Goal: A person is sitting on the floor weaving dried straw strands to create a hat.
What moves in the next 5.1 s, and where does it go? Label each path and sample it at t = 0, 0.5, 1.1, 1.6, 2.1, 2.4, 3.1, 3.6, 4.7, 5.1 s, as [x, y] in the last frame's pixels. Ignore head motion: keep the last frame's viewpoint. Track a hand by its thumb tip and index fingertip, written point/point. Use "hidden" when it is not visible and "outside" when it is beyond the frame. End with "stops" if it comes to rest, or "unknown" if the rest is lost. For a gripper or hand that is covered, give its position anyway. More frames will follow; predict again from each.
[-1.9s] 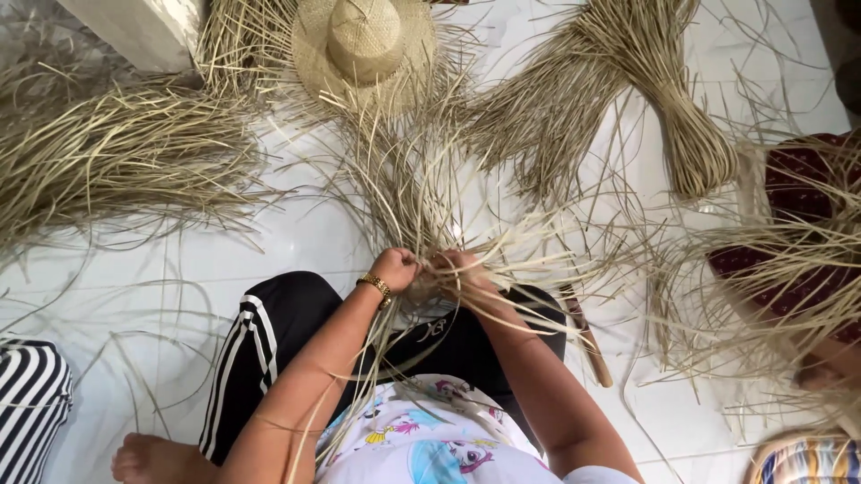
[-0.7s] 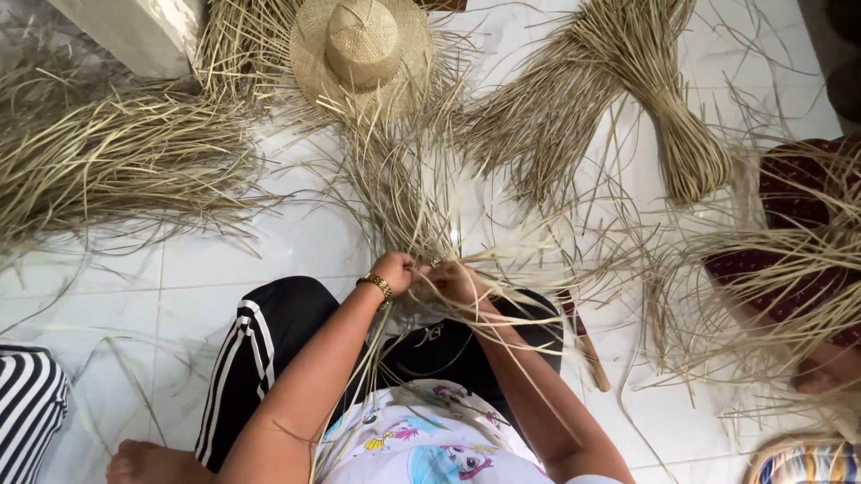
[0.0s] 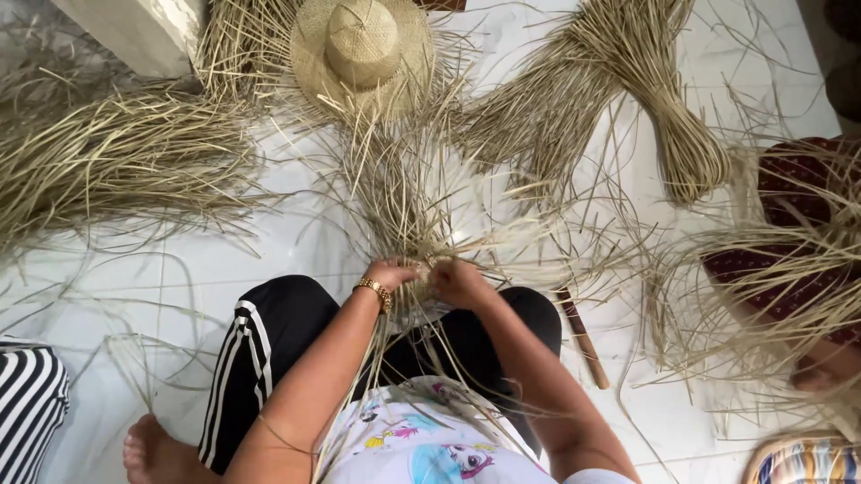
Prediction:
left hand: [416, 277]/[405, 267] [421, 263]/[402, 283] [401, 267]/[396, 284] [415, 273]/[406, 269] [410, 270]/[406, 267] [411, 266]/[409, 263] [412, 270]/[413, 268] [413, 263]/[413, 266] [417, 255]/[419, 264] [418, 259]/[422, 261]
right hand: [433, 280]/[431, 281] [424, 267]/[425, 262] [440, 257]/[458, 274] [424, 277]/[422, 287] [429, 267]/[429, 276] [432, 264]/[430, 275] [417, 282]/[425, 285] [425, 281]/[411, 266] [431, 264]/[432, 265] [431, 254]/[428, 254]

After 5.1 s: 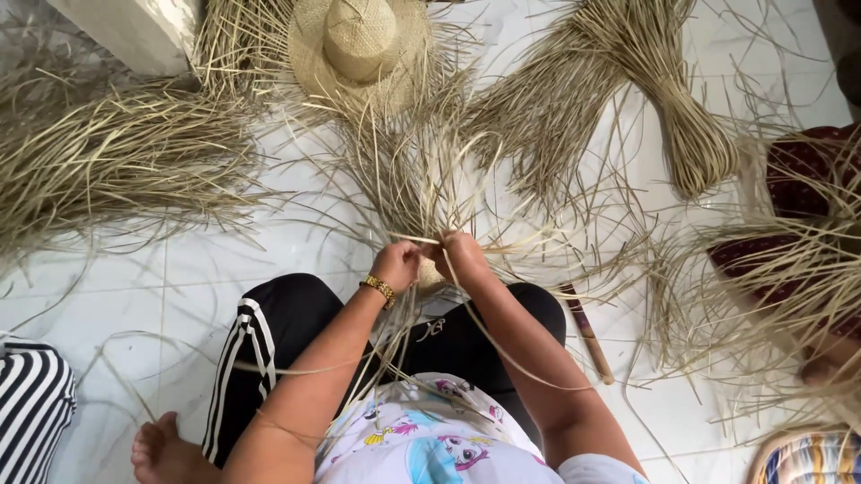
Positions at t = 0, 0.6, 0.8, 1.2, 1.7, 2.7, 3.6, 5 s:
left hand: [419, 255]/[423, 257] [426, 260]/[430, 260] [419, 259]/[419, 261] [426, 262]/[423, 263] [427, 265]/[423, 266] [426, 261]/[425, 265] [426, 263]/[424, 262] [429, 265]/[407, 274]
right hand: [432, 251]/[429, 251] [431, 253]/[437, 255] [433, 264]/[430, 259] [437, 267]/[451, 263] [441, 261]/[442, 263] [431, 260]/[436, 258] [444, 271]/[449, 267] [433, 293]/[430, 295]

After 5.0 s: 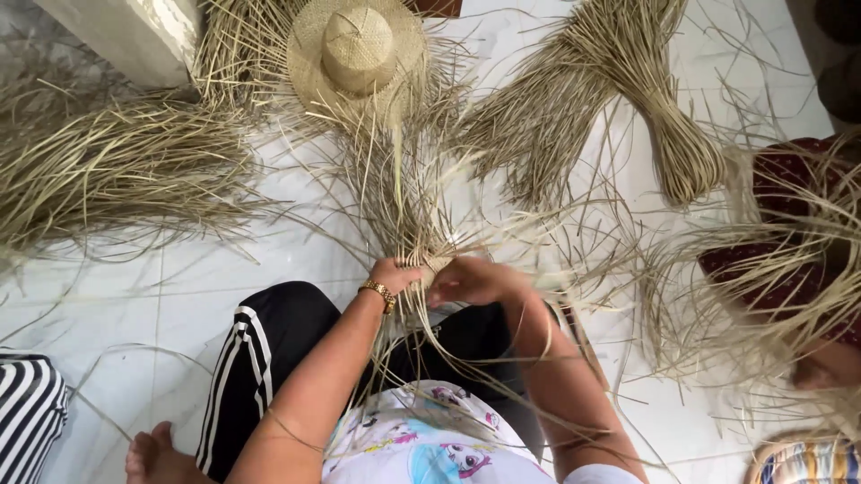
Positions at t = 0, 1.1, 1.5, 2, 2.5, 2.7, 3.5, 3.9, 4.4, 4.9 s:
left hand: [426, 270]/[404, 279] [392, 261]/[390, 252] [410, 243]/[411, 240] [403, 262]/[402, 259] [417, 272]/[413, 267] [416, 273]/[414, 268] [412, 274]/[409, 274] [409, 266]/[410, 267] [414, 267]/[413, 269] [420, 265]/[421, 264]
right hand: [430, 298]/[427, 300] [391, 266]/[367, 240] [423, 264]/[433, 292] [427, 269]/[420, 284] [415, 262]/[420, 259] [421, 264]/[422, 264] [435, 236]/[418, 234] [426, 267]/[429, 264] [419, 263]/[423, 262] [430, 260]/[436, 263]

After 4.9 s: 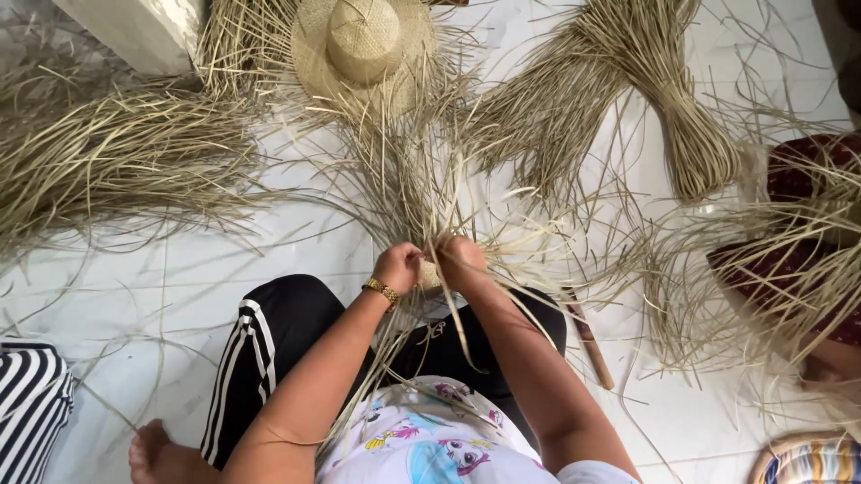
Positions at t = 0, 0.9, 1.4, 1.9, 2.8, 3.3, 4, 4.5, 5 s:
right hand: [434, 257]/[439, 260] [438, 256]/[446, 255] [432, 253]/[443, 262] [450, 255]/[445, 255] [442, 258]/[445, 262] [438, 261]/[442, 261] [432, 257]/[436, 251] [437, 255]/[440, 260] [432, 281]/[430, 281]

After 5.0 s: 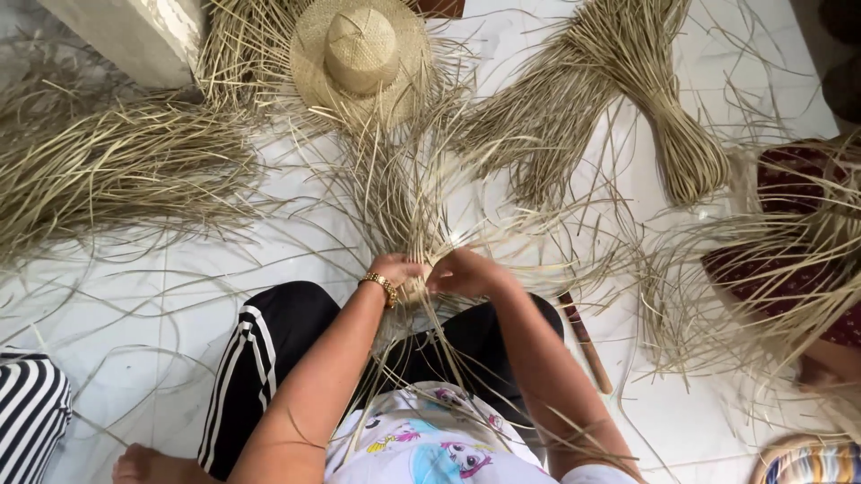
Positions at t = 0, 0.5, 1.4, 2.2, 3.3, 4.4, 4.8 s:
partly woven straw hat with long loose strands: [416, 281] [427, 267] [423, 272] [423, 273] [425, 276] stops
left hand: [424, 275]/[409, 262] [421, 267]/[419, 261] [415, 251]/[417, 251] [407, 267]/[406, 263] [413, 268]/[412, 268] stops
right hand: [427, 287]/[426, 287] [436, 266]/[434, 264] [433, 256]/[442, 274] [428, 255]/[444, 268] [411, 253]/[410, 254] [423, 256]/[431, 262] [428, 262]/[432, 269]

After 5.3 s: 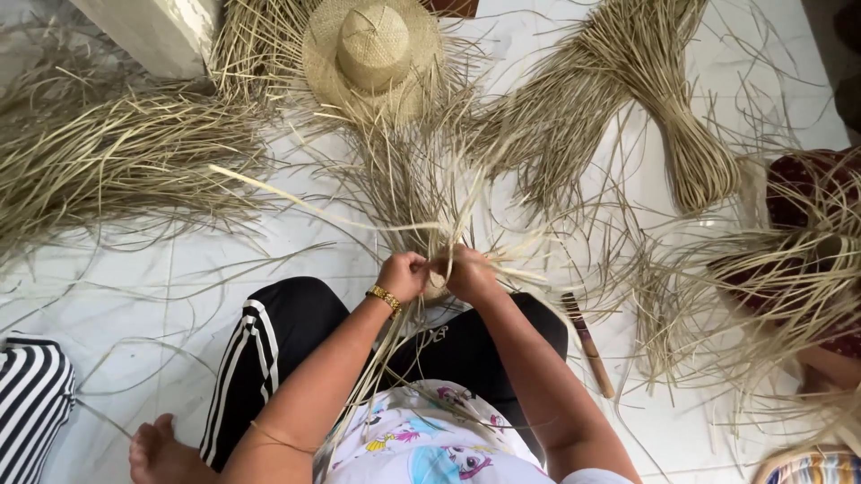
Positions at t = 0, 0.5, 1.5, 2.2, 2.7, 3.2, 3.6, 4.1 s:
left hand: [431, 267]/[429, 270] [426, 271]/[427, 273] [422, 269]/[423, 270] [415, 267]/[424, 261] stops

